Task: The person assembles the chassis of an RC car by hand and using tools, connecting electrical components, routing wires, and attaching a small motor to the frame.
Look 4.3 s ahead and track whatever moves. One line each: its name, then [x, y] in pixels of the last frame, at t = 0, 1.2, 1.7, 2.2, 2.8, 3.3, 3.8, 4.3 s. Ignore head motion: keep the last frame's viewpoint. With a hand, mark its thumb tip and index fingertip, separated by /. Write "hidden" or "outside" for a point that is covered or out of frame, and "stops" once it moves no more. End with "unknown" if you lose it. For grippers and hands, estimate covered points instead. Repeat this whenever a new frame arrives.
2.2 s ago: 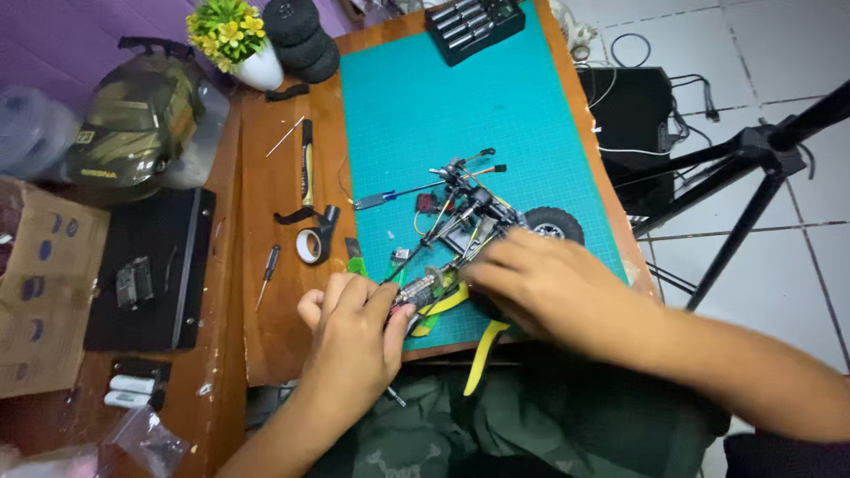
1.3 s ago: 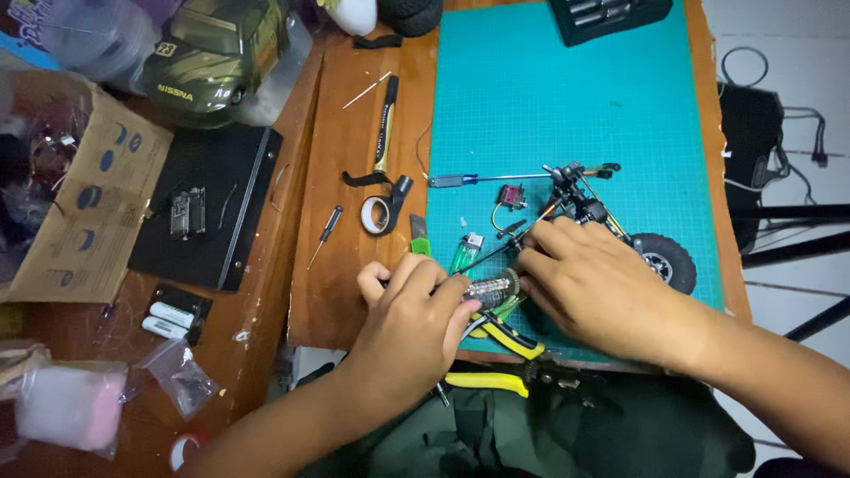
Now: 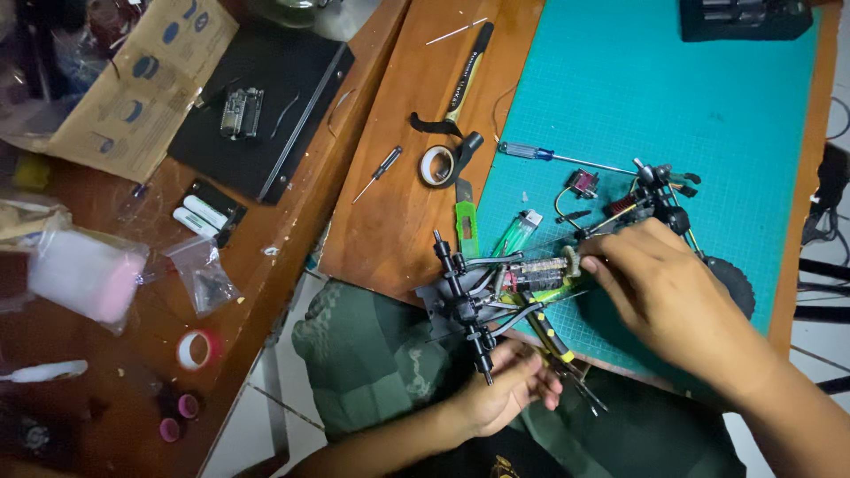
RC car chassis: [571, 259] hidden hidden [571, 293] [594, 256] [620, 269] [621, 277] [637, 233]
yellow-handled wire stripper: [558, 358] [348, 331] [399, 225] [386, 263] stops
small motor with metal gearbox: [542, 275] hidden hidden [551, 305] [572, 289] [589, 292] [592, 305] [632, 216]
left hand: [533, 359]/[542, 357] [327, 338]/[329, 343] [381, 200]/[384, 200] [360, 283]/[342, 259] [559, 336]/[567, 281] [580, 313]/[572, 273] [571, 329]/[557, 288] [601, 263]/[572, 233]

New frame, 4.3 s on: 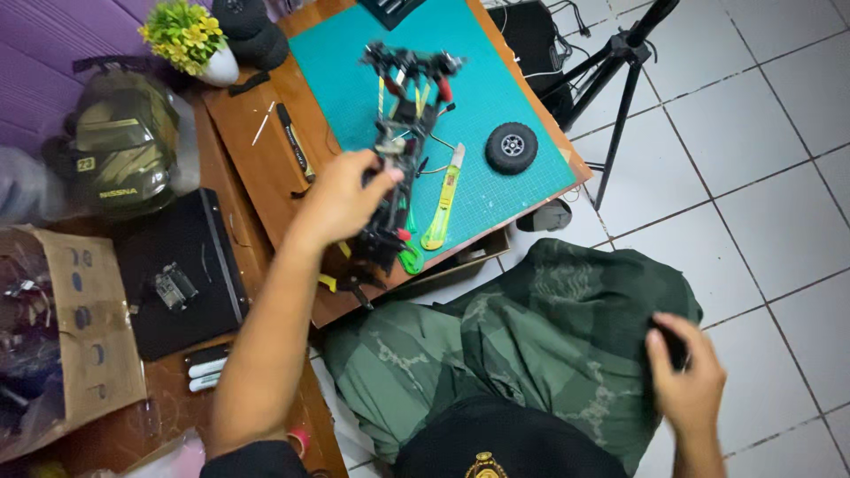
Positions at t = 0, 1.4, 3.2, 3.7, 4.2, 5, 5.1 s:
RC car chassis: [398, 153] [312, 270] [421, 226] [455, 233] [463, 189] [471, 210] [476, 213]
black RC wheel with silver rim: [511, 147] [551, 124] hidden hidden hidden [498, 140] [498, 140]
small motor with metal gearbox: [390, 149] [323, 290] hidden hidden hidden [462, 244] [466, 246]
left hand: [397, 176]/[381, 176] [344, 299]/[328, 296] [450, 255]/[432, 252] [466, 238]/[447, 234] [463, 258]/[445, 250] [467, 241]/[455, 241] [460, 236]/[455, 241]
right hand: [648, 328]/[655, 312] [573, 110]/[547, 92] [487, 186]/[493, 173] unknown

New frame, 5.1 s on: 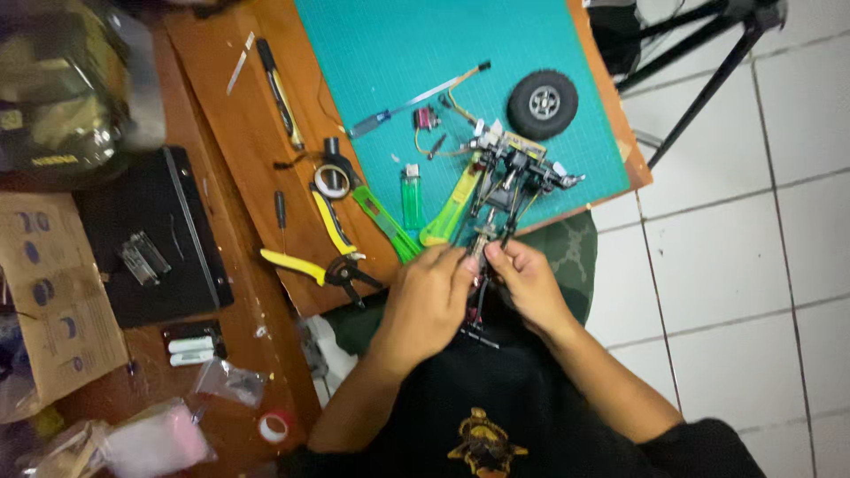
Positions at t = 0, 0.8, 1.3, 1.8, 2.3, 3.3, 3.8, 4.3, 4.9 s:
RC car chassis: [499, 212] [496, 213] [495, 218] [492, 216] [493, 227] [461, 163] [461, 152] [465, 136] [466, 136]
small motor with metal gearbox: [479, 255] [483, 250] [483, 254] [482, 252] [448, 266] [422, 186] [429, 192] [438, 178] [438, 185]
left hand: [472, 261]/[466, 257] [489, 270]/[469, 247] [484, 270]/[468, 251] [484, 271]/[468, 269] [453, 285]/[452, 264] [427, 201]/[439, 191] [438, 208]/[443, 202] [459, 192]/[438, 159] [464, 206]/[444, 167]
right hand: [492, 247]/[476, 255] [494, 247]/[476, 248] [509, 245]/[481, 249] [505, 246]/[479, 247] [505, 258]/[497, 230] [496, 196]/[509, 187] [492, 242]/[512, 243] [495, 230]/[497, 216] [496, 224]/[498, 211]

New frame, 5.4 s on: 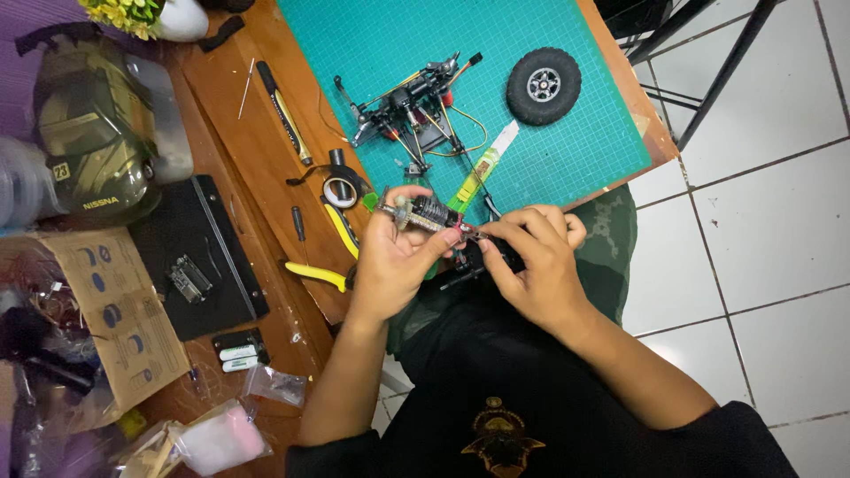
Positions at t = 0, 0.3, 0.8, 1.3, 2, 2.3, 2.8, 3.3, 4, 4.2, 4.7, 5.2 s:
RC car chassis: [440, 159] [440, 159] [441, 158] [443, 163] [447, 162] [450, 160] [451, 166] [454, 163] [444, 169] [436, 168] [424, 168] [427, 163]
small motor with metal gearbox: [424, 214] [423, 212] [421, 212] [431, 200] [435, 195] [440, 200] [447, 200] [449, 194] [453, 196] [451, 194] [440, 190] [443, 185]
left hand: [449, 233]/[430, 195] [451, 228]/[431, 195] [447, 226]/[428, 196] [454, 220]/[433, 182] [456, 216]/[440, 187] [458, 218]/[444, 191] [471, 220]/[450, 201] [475, 217]/[460, 183] [468, 219]/[446, 185] [459, 215]/[441, 182] [401, 175]/[403, 149] [410, 139]/[421, 131]
right hand: [483, 244]/[482, 230] [483, 243]/[484, 230] [482, 243]/[488, 230] [484, 245]/[490, 233] [487, 245]/[493, 233] [490, 244]/[496, 232] [494, 248]/[497, 231] [494, 247]/[494, 230] [471, 227]/[481, 179] [436, 214]/[444, 166] [435, 196]/[433, 157] [435, 188]/[437, 151]

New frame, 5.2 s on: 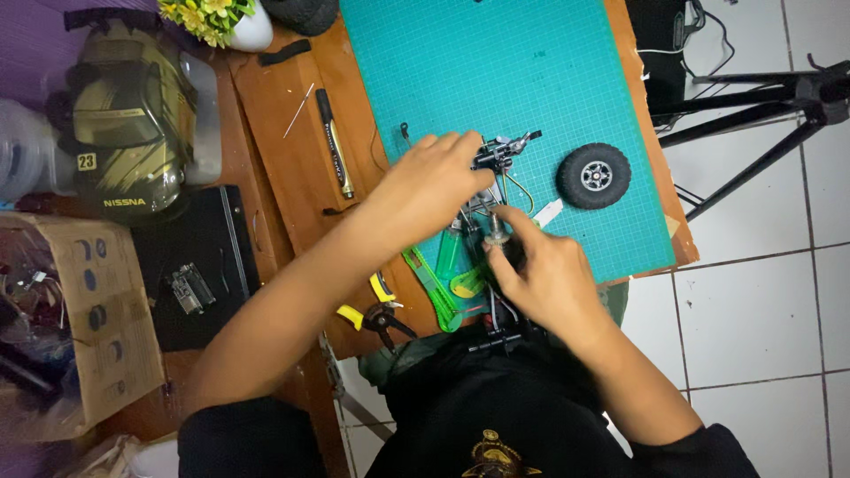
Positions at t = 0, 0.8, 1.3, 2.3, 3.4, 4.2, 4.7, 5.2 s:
left hand: [468, 191]/[480, 185] [473, 204]/[486, 192] [473, 207]/[489, 193] [478, 203]/[488, 190] [478, 207]/[485, 190] [480, 204]/[481, 188] [480, 204]/[485, 186] [472, 206]/[491, 190]

